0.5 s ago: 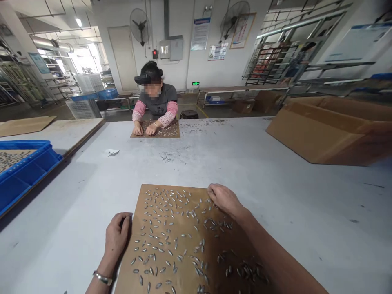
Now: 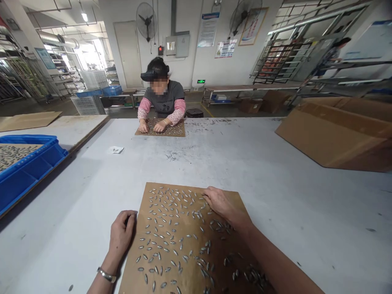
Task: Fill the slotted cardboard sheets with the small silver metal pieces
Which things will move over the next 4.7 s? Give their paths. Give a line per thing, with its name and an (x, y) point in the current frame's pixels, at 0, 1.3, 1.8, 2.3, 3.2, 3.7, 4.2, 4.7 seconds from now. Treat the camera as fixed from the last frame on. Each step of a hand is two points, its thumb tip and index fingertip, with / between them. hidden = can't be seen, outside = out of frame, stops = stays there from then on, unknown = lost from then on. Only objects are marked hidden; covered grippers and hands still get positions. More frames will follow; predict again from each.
right hand: (206, 195)/(205, 200) (211, 200)/(213, 207) (201, 198)/(203, 203) (210, 220)/(209, 225) (188, 219)/(187, 223) (193, 233)/(193, 239) (187, 235)/(185, 243) (182, 231)/(183, 237)

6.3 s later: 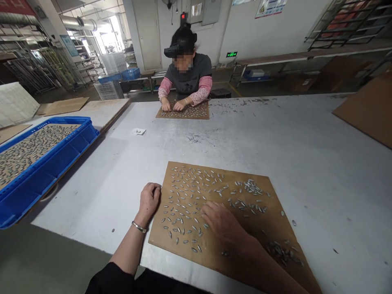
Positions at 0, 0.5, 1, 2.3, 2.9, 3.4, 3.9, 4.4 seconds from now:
right hand: (205, 213)/(206, 221) (208, 224)/(209, 232) (216, 212)/(217, 221) (207, 236)/(206, 245) (207, 230)/(208, 239) (211, 229)/(209, 234) (201, 232)/(201, 240) (235, 230)/(232, 235)

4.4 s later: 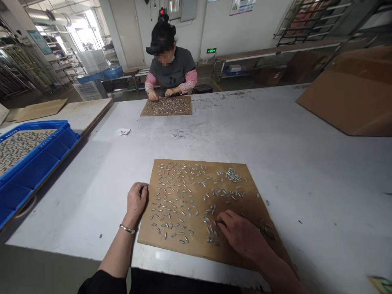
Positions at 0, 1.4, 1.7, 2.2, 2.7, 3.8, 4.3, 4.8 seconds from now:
right hand: (219, 218)/(217, 223) (196, 190)/(197, 195) (208, 178)/(206, 182) (198, 181)/(200, 187) (206, 181)/(207, 187) (205, 175)/(205, 180) (204, 181)/(204, 186) (205, 177)/(205, 182)

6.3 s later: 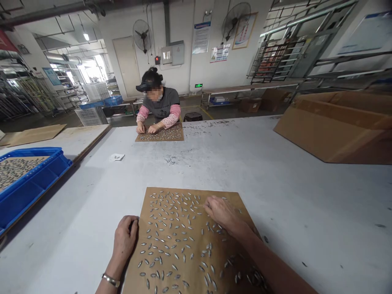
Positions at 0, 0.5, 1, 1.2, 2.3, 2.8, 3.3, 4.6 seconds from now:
right hand: (209, 204)/(209, 210) (202, 193)/(205, 198) unknown

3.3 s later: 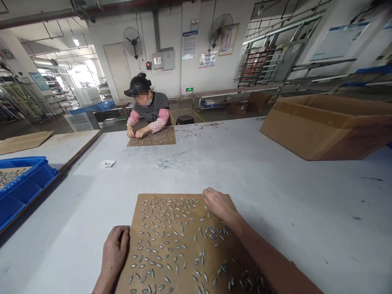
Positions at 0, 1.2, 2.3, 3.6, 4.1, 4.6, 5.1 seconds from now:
right hand: (207, 197)/(206, 201) (208, 202)/(207, 206) (217, 200)/(215, 203) (214, 200)/(212, 204) (220, 203)/(218, 207) (225, 204)/(221, 206) (234, 203)/(234, 208)

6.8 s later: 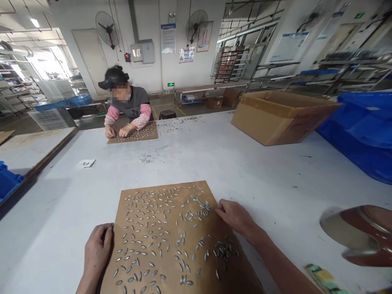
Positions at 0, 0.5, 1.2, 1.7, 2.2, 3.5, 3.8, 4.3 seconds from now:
small silver metal piece: (217, 209) (201, 196) hidden hidden hidden hidden hidden hidden
right hand: (219, 207)/(220, 211) (204, 199)/(201, 201) (191, 199)/(193, 205) (183, 198)/(185, 202) (180, 201)/(182, 207) (190, 190)/(190, 193) (194, 194)/(195, 199) (188, 189)/(189, 193)

